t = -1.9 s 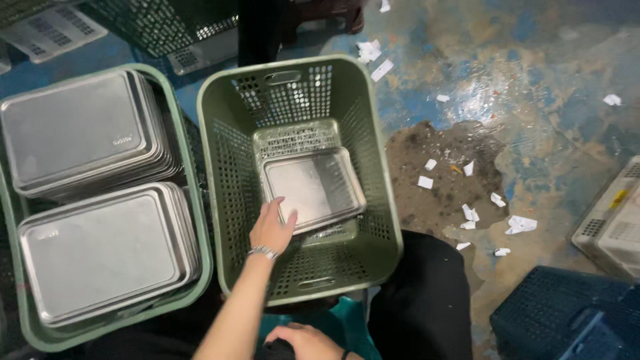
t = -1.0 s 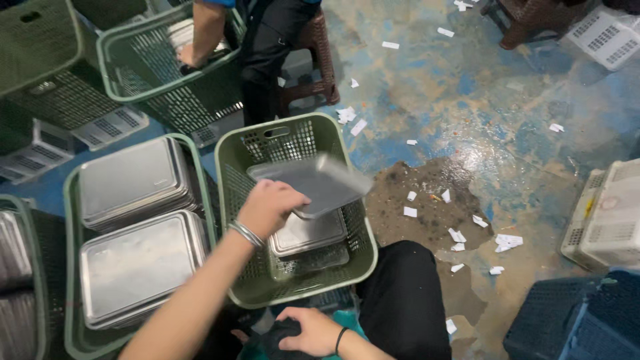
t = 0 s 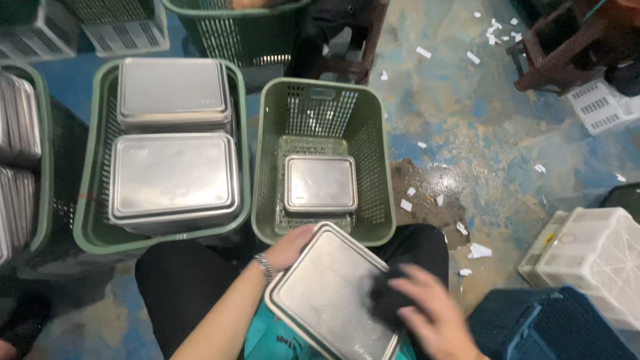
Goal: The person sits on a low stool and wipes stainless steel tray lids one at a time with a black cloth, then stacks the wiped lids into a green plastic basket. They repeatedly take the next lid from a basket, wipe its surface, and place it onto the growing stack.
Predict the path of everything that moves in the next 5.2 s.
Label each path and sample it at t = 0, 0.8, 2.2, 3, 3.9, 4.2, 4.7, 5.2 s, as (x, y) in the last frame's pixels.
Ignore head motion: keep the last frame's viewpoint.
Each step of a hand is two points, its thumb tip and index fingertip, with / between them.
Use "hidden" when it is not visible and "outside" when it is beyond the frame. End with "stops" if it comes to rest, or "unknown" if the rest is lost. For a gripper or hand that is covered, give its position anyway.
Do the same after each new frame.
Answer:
black cloth: (390, 298) (332, 223) (352, 314) (320, 262) (307, 278) (309, 290) (304, 270) (315, 288)
stainless steel tray lid: (338, 295) (340, 309) (344, 310) (354, 310) (347, 290) (352, 302) (339, 294) (341, 307)
left hand: (318, 226)/(329, 222) (323, 239)/(332, 233) (313, 233)/(333, 236) (305, 226)/(336, 233) (302, 217)/(329, 225) (316, 218)/(341, 228) (296, 224)/(321, 229) (302, 228)/(323, 232)
right hand: (412, 313)/(409, 283) (339, 233)/(342, 220) (358, 321)/(347, 302) (328, 267)/(321, 243) (292, 283)/(287, 256) (296, 293)/(293, 263) (303, 274)/(295, 248) (322, 291)/(306, 270)

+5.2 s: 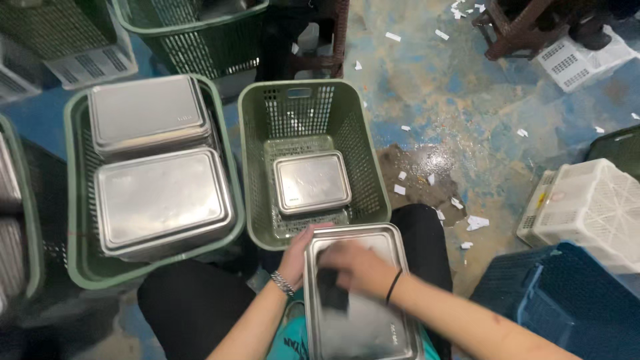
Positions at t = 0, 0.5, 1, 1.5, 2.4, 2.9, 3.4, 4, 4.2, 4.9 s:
black cloth: (333, 283) (363, 323) (315, 306) (313, 270) (318, 262) (319, 261) (320, 259) (348, 277) (371, 283) (396, 281)
stainless steel tray lid: (362, 298) (361, 286) (161, 198) stops
stainless steel tray lid: (312, 181) (312, 181) (312, 181) (312, 181) (314, 177) (320, 174) (334, 169) (384, 155) (385, 156) (362, 290)
left hand: (309, 226)/(331, 226) (323, 270)/(318, 248) (198, 245)/(200, 214) (303, 192)/(288, 182) (295, 174)/(274, 169) (302, 167)/(279, 161) (319, 161)/(327, 158) (368, 161)/(379, 159) (369, 155)/(359, 157) (331, 238)/(340, 234)
right hand: (340, 285)/(321, 266) (378, 336)/(363, 320) (319, 310)/(305, 295) (305, 274)/(298, 261) (303, 262)/(291, 261) (300, 259)/(287, 259) (308, 260)/(293, 259) (336, 286)/(324, 269) (377, 287)/(362, 271) (391, 295)/(390, 259)

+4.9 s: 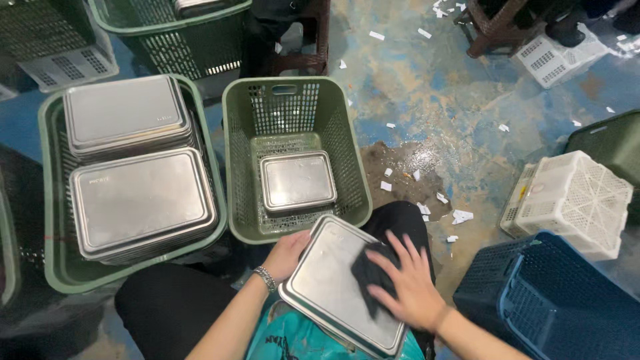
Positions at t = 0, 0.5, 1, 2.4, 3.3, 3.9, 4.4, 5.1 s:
black cloth: (376, 274) (383, 271) (466, 309) (361, 251) (313, 312) (342, 290) (307, 268) (304, 333)
stainless steel tray lid: (345, 285) (343, 284) (369, 286) (339, 297) (339, 294) (344, 295) (341, 297) (349, 286)
left hand: (312, 234)/(322, 230) (307, 236)/(319, 229) (308, 239)/(316, 226) (300, 224)/(323, 224) (286, 215)/(322, 223) (306, 221)/(327, 224) (293, 221)/(322, 227) (317, 254)/(314, 249)
right hand: (371, 288)/(370, 252) (380, 297)/(368, 265) (433, 266)/(414, 266) (365, 269)/(365, 255) (312, 338)/(304, 328) (354, 319)/(345, 308) (314, 294)/(299, 278) (317, 346)/(302, 338)

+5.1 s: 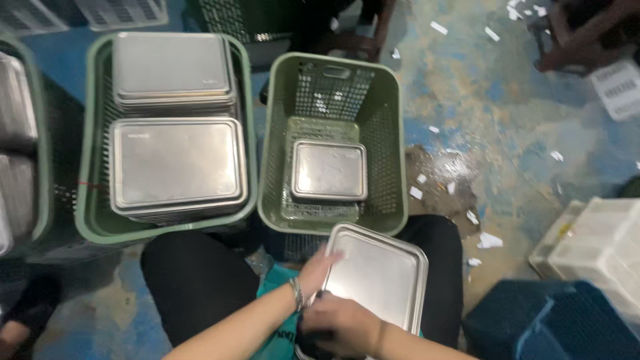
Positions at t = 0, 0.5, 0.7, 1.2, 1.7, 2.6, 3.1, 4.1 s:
black cloth: (316, 332) (316, 281) (316, 272) (323, 269) (321, 272) (329, 263) (345, 274) (384, 303)
stainless steel tray lid: (368, 292) (151, 39) (173, 64) stops
stainless steel tray lid: (329, 170) (329, 170) (329, 170) (329, 170) (334, 169) (371, 122) (470, 93) (370, 299)
left hand: (340, 251)/(336, 244) (186, 98)/(191, 64) (214, 105)/(206, 88) (322, 181)/(301, 159) (312, 172)/(295, 164) (363, 131)/(369, 122) (441, 103)/(444, 89) (345, 235)/(358, 227)
right hand: (327, 348)/(314, 337) (313, 295)/(311, 279) (308, 286)/(304, 273) (310, 269)/(300, 263) (307, 272)/(296, 269) (321, 270)/(311, 256) (355, 274)/(340, 256) (360, 259)/(360, 226)

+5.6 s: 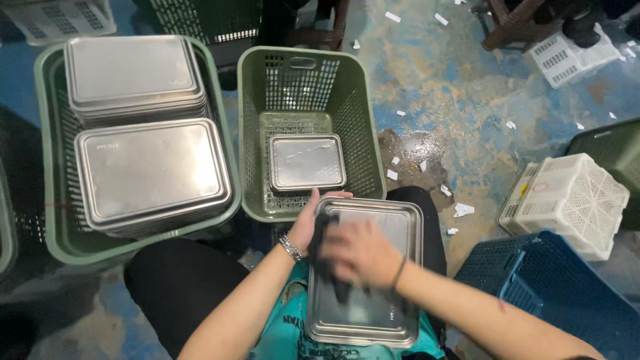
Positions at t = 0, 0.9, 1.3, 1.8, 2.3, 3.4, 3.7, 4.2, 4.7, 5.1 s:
black cloth: (330, 255) (387, 231) (362, 241) (319, 258) (365, 281) (357, 323) (315, 268) (310, 231) (307, 227) (328, 241)
stainless steel tray lid: (365, 272) (365, 281) (367, 278) (358, 264) (349, 254) (359, 282) (331, 246) (134, 64) (129, 67) (134, 69)
left hand: (313, 186)/(349, 195) (332, 216)/(348, 208) (324, 203)/(349, 204) (308, 197)/(336, 205) (313, 203)/(330, 203) (323, 218)/(337, 217) (295, 241)/(296, 227) (141, 98)/(158, 66) (164, 105)/(138, 77) (329, 231)/(336, 219)
right hand: (340, 270)/(325, 252) (391, 256)/(386, 240) (361, 232)/(361, 214) (331, 265)/(325, 248) (373, 313)/(369, 299) (381, 339)/(363, 340) (324, 265)/(316, 252) (322, 245)/(319, 231) (318, 225)/(316, 219) (328, 224)/(318, 220)

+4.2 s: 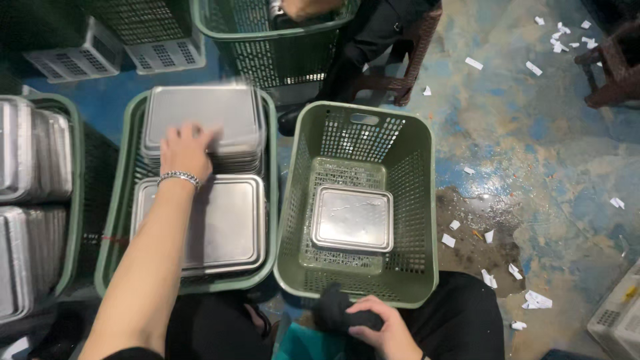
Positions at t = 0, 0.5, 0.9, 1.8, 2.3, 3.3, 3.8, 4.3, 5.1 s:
black cloth: (342, 312) (339, 311) (361, 331) (363, 349) outside outside (295, 330) (441, 236) (407, 228)
left hand: (203, 152)/(223, 125) (222, 158)/(204, 131) (364, 314)/(374, 299) (351, 319)/(347, 309) outside/(331, 354) (316, 282)/(299, 248) (313, 306)/(316, 286) (366, 231)/(364, 224) (337, 209)/(327, 185)
right hand: (353, 332)/(352, 315) (351, 313)/(351, 302) (362, 318)/(353, 308) (391, 342)/(388, 343) outside (407, 332)/(367, 319) (384, 296)/(369, 277) (470, 224)/(441, 205) (422, 232)/(399, 209)

